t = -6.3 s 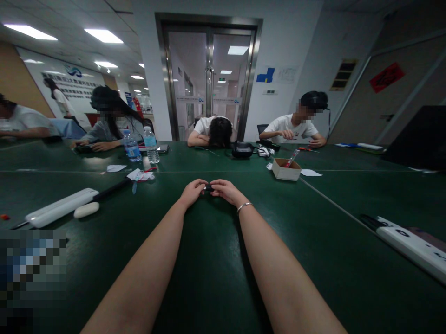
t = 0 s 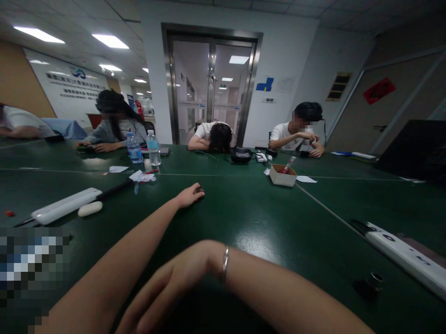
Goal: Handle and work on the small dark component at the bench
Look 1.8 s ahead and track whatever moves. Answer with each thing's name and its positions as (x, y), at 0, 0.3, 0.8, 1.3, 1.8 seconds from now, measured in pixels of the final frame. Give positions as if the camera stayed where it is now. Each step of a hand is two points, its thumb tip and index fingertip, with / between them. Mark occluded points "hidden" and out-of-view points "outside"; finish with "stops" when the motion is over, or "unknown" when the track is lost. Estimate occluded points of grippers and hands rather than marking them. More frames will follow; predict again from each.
left hand: (204, 193)/(202, 192) (205, 189)/(201, 191) (204, 184)/(203, 182) (205, 188)/(205, 185) (204, 185)/(205, 187)
right hand: (151, 317)/(134, 333) (212, 185)/(209, 184) (207, 186)/(206, 184) (209, 188)/(210, 184) (212, 187)/(212, 184)

